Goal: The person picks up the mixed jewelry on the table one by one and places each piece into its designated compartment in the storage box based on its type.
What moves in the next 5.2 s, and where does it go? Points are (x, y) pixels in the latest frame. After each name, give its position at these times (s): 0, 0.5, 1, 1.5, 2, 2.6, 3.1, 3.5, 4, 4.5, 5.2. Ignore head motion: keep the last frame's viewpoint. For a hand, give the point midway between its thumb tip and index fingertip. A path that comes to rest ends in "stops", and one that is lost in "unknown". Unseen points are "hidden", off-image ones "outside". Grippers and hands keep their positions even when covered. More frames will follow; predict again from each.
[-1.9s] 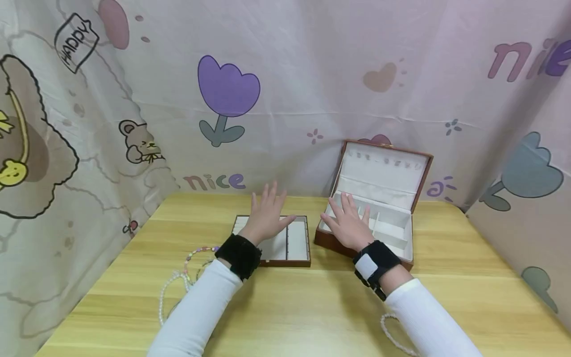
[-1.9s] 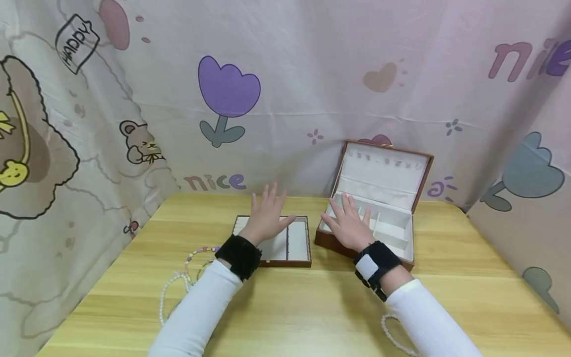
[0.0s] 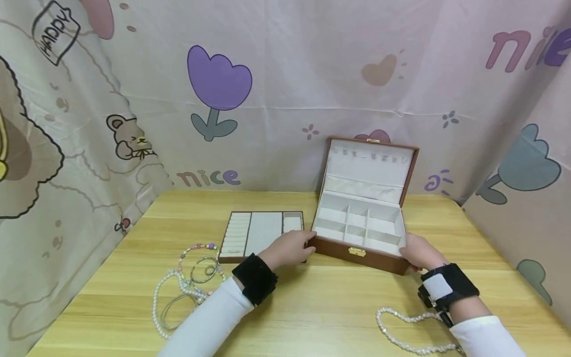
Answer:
brown jewelry box: (364, 207) (358, 211) (355, 214) stops
white irregular pearl necklace: (413, 332) (413, 332) (413, 332) (413, 332) (413, 332) (413, 332) (413, 332) (413, 332) (413, 332) (419, 303) (399, 237)
left hand: (311, 243) (309, 257) (307, 266) (305, 273) (263, 259) (232, 272) (257, 249) (305, 233) (306, 236) (305, 235) (303, 241)
right hand: (399, 247) (399, 252) (397, 251) (396, 255) (366, 239) (272, 276) (279, 274) (380, 272) (424, 309) (423, 311) (410, 265)

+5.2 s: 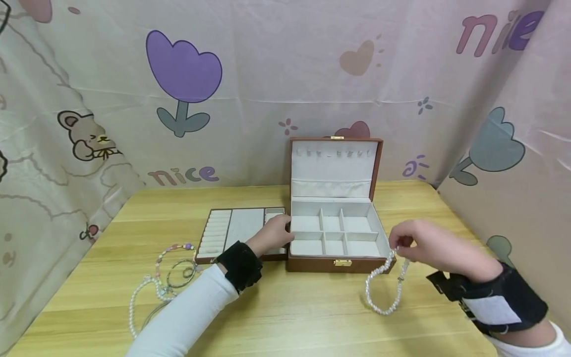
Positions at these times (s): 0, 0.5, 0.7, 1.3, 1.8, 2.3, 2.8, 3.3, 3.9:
white irregular pearl necklace: (385, 284) (355, 219) (346, 192) (333, 175) (334, 175) (331, 176) (330, 177) (331, 179) (335, 180)
right hand: (392, 254) (363, 184) (348, 165) (339, 145) (343, 146) (337, 147) (337, 150) (338, 161) (369, 190)

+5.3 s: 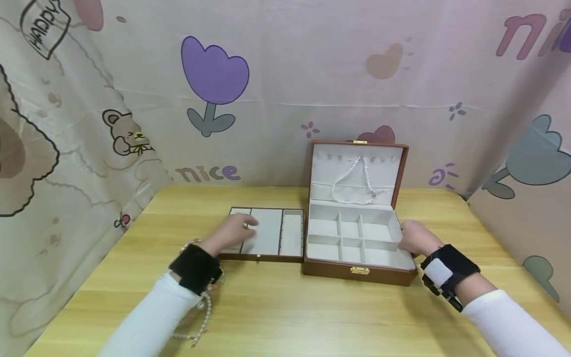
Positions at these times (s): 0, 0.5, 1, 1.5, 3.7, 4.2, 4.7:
colorful bead necklace: (200, 256) (200, 256) (208, 264) (207, 258) (287, 205) (309, 199) (331, 186)
left hand: (249, 230) (184, 244) (184, 246) (185, 232) (280, 173) (302, 165) (322, 155)

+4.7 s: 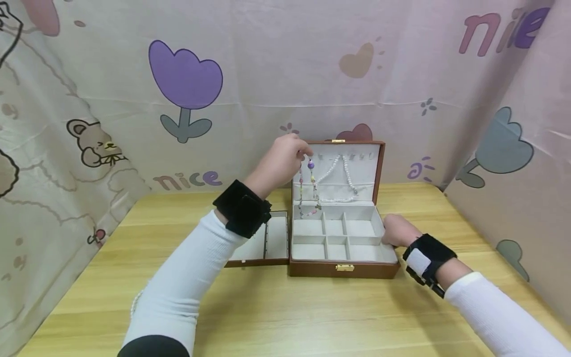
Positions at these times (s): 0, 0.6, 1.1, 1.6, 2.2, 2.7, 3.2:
colorful bead necklace: (309, 188) (317, 178) (318, 176) (314, 178) (317, 180) stops
left hand: (302, 156) (310, 150) (312, 142) (305, 149) (313, 150) stops

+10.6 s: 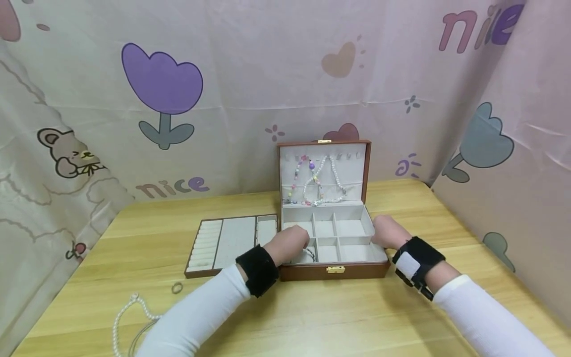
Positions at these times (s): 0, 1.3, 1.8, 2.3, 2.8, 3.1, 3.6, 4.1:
white round pearl necklace: (133, 323) (133, 323) (139, 331) (146, 339) (155, 311) (164, 305) (192, 294) (254, 248)

